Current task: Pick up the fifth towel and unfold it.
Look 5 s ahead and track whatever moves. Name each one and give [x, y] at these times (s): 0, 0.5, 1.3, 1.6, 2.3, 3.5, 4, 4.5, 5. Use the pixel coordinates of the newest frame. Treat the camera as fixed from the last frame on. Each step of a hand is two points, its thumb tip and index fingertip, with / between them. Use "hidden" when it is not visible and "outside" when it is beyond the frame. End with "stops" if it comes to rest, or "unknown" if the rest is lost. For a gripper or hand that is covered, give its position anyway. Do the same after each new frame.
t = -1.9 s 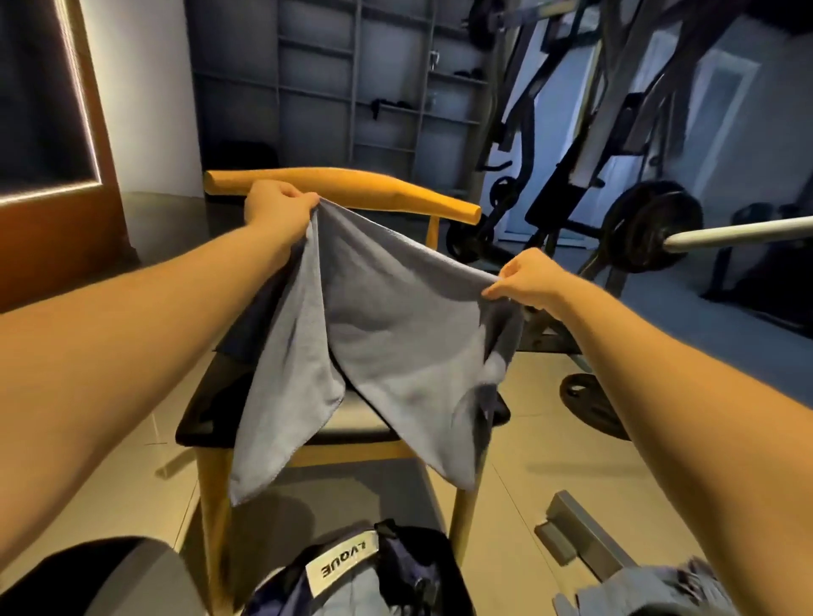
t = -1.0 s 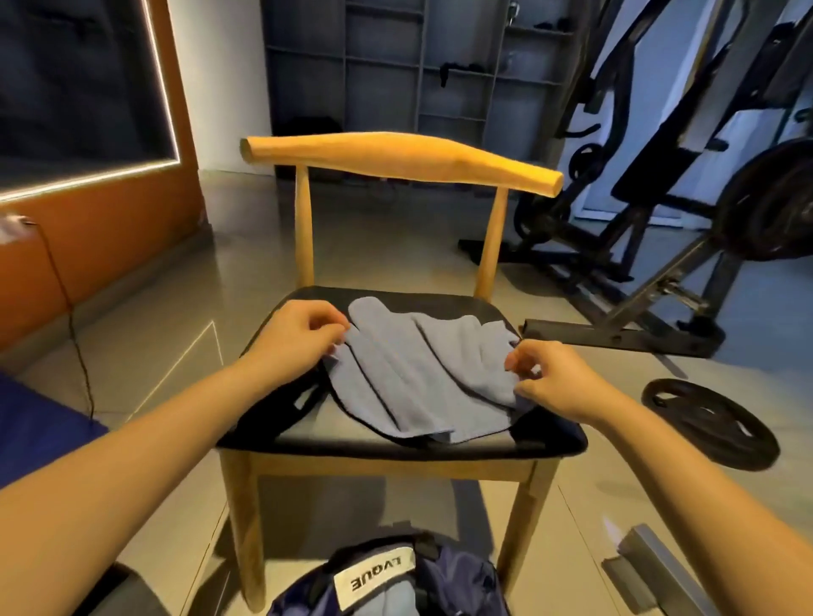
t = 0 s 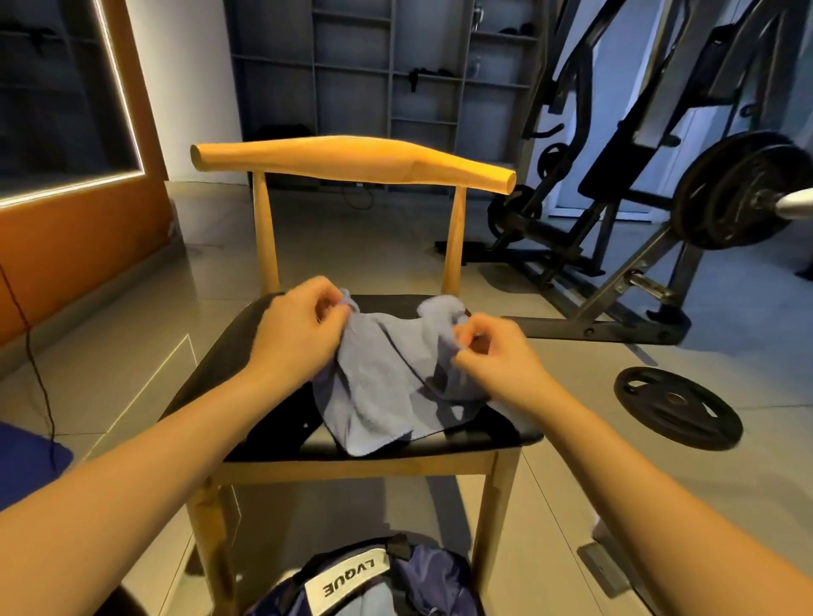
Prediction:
light blue towel: [391, 371] [385, 375] [401, 376] [404, 371] [397, 389] [395, 402] [400, 403] [455, 428] [475, 435]
left hand: [346, 296]/[340, 309] [340, 377]/[328, 369] [319, 284]/[329, 283] [387, 248]/[401, 247] [426, 313]/[426, 308] [440, 313]/[435, 310] [443, 337]/[440, 332] [404, 381]/[400, 384] [411, 357]/[406, 364]
right hand: [456, 355]/[462, 355] [434, 390]/[431, 357] [486, 317]/[479, 333] [507, 280]/[485, 293] [460, 298]/[448, 308] [451, 305]/[439, 310] [461, 327]/[448, 326] [572, 373]/[561, 380] [598, 391]/[600, 382]

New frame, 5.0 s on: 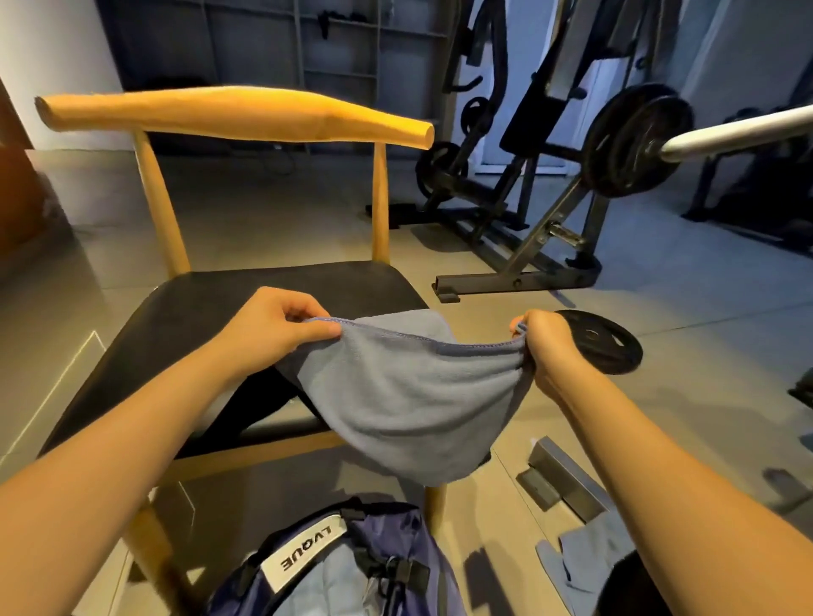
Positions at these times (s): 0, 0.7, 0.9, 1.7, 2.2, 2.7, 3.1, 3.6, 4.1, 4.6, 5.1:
light blue towel: [413, 394] [399, 382] [392, 323] [343, 346] [349, 339] [346, 326] [333, 325] [342, 345] [333, 352] [317, 362] [292, 368]
left hand: [341, 327]/[335, 334] [301, 349]/[303, 353] [260, 294]/[266, 292] [324, 342]/[330, 305] [260, 296]/[270, 298] [264, 262]/[246, 286] [308, 248]/[299, 244] [340, 291]/[359, 294] [278, 313]/[304, 315] [198, 336]/[223, 341] [179, 353]/[198, 357]
right hand: [522, 336]/[523, 328] [436, 307]/[442, 306] [428, 224]/[426, 226] [401, 314]/[380, 300] [433, 307]/[422, 305] [438, 281]/[427, 273] [395, 277]/[385, 281] [344, 304]/[349, 305] [375, 348]/[386, 352] [416, 372]/[417, 372] [402, 407]/[411, 410]

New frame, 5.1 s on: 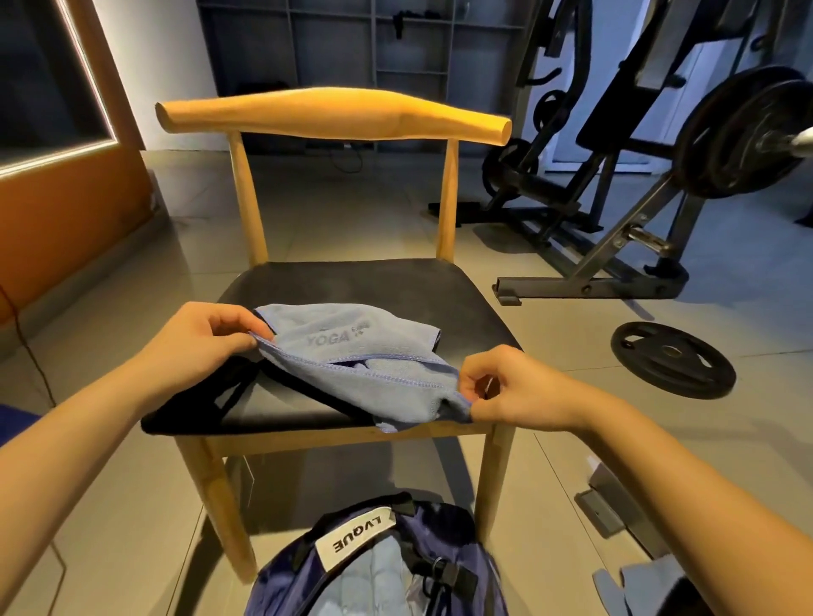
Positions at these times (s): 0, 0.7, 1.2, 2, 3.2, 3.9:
light blue towel: [360, 359] [360, 361] [359, 362] [373, 353] [337, 233] [351, 268]
left hand: [259, 336]/[275, 341] [246, 339]/[256, 346] [253, 337]/[262, 329] [247, 316]/[253, 315] [87, 15]/outside [152, 64]/[168, 65]
right hand: [465, 410]/[473, 413] [475, 380]/[470, 392] [456, 385]/[447, 388] [493, 340]/[481, 344] outside [523, 37]/[530, 7]

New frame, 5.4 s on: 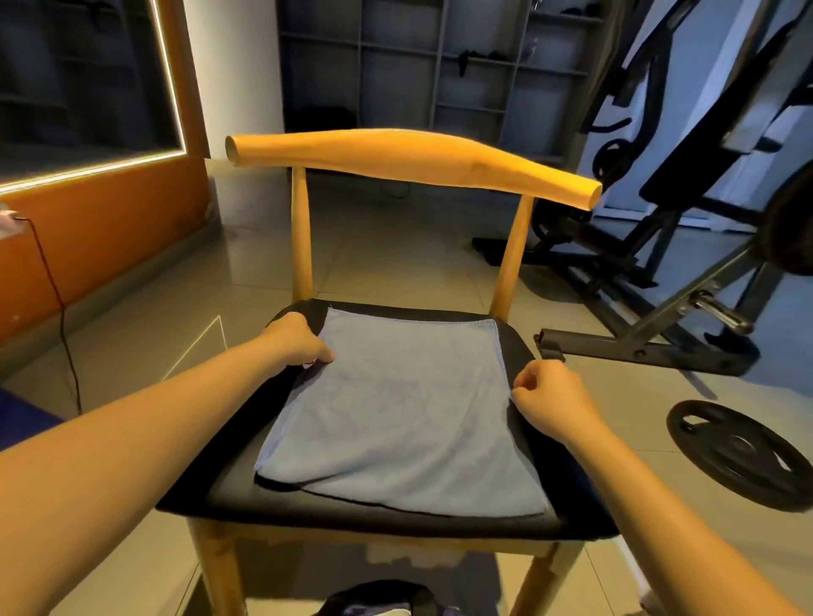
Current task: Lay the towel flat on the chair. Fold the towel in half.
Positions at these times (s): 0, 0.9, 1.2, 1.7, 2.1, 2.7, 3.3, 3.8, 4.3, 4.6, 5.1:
light blue towel: [406, 409] [399, 407] [402, 407] [399, 412] [401, 419] [400, 433] [397, 429] [405, 430] [409, 436] [414, 442] [410, 478]
left hand: [332, 361]/[315, 362] [325, 374]/[290, 381] [315, 384]/[282, 380] [292, 401]/[263, 410] [277, 437]/[262, 465] [314, 376]/[292, 387] [314, 374]/[295, 368] [330, 376]/[329, 373] [287, 544]/[317, 494] [289, 517]/[306, 494] [292, 464]/[294, 482]
right hand: [518, 392]/[514, 396] [506, 420]/[524, 447] [508, 437]/[524, 462] [504, 472]/[516, 494] [536, 494]/[535, 505] [547, 517]/[555, 517] [546, 512]/[554, 522] [551, 512]/[557, 517] [569, 486]/[554, 480] [589, 487]/[570, 479] [624, 446]/[614, 461]

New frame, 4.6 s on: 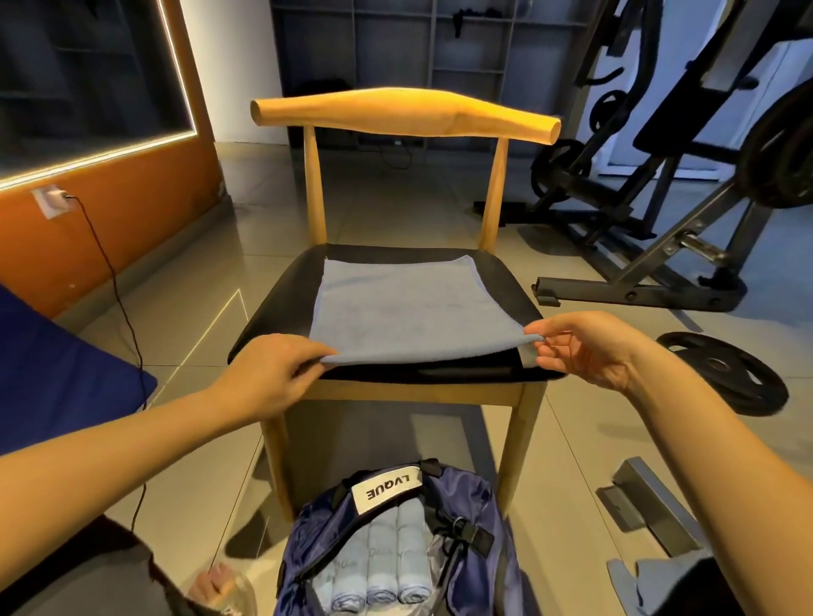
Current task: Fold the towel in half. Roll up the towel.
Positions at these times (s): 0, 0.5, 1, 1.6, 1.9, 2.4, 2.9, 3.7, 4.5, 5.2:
light blue towel: [409, 312] [403, 316] [403, 313] [402, 317] [402, 313] [402, 313] [398, 314] [398, 308] [427, 288] [403, 231]
left hand: [325, 365]/[335, 352] [326, 303]/[328, 322] [326, 277]/[328, 279] [324, 282]/[323, 287] [328, 273]/[324, 280] [333, 282]/[325, 282] [314, 261]/[314, 259] [351, 288]/[335, 286] [438, 288]/[415, 289] [349, 225]/[359, 215]
right hand: [535, 335]/[522, 334] [548, 290]/[543, 303] [476, 257]/[473, 265] [471, 269]/[476, 283] [474, 271]/[480, 286] [468, 285]/[473, 289] [467, 278]/[476, 289] [452, 286]/[463, 282] [478, 302]/[471, 304] [454, 204]/[448, 211]

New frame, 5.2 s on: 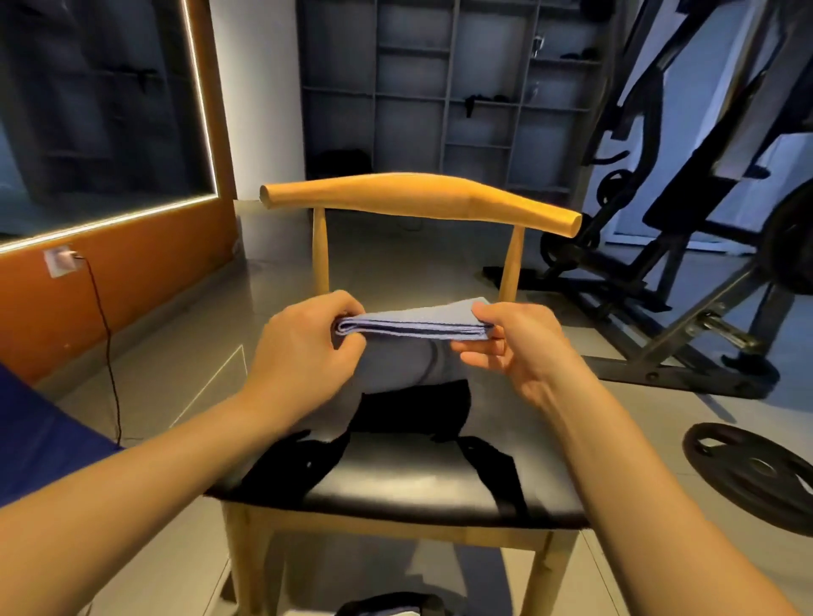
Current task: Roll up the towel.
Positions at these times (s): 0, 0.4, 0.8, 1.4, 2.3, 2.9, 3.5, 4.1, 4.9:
light blue towel: [413, 340] [413, 308] [408, 359] [400, 402] [398, 414] [401, 410] [405, 412] [411, 418] [409, 418]
left hand: [351, 333]/[363, 323] [364, 195]/[374, 195] [349, 372]/[368, 370] [368, 447]/[364, 446] [357, 445]/[345, 447] [365, 450]/[367, 442] [361, 423]/[356, 424] [367, 433]/[360, 433] [372, 437]/[373, 426]
right hand: [471, 312]/[465, 317] [476, 209]/[464, 207] [468, 370]/[462, 370] [434, 482]/[428, 433] [442, 448]/[454, 449] [440, 455]/[444, 455] [445, 432]/[455, 438] [457, 441]/[474, 467] [449, 442]/[453, 432]

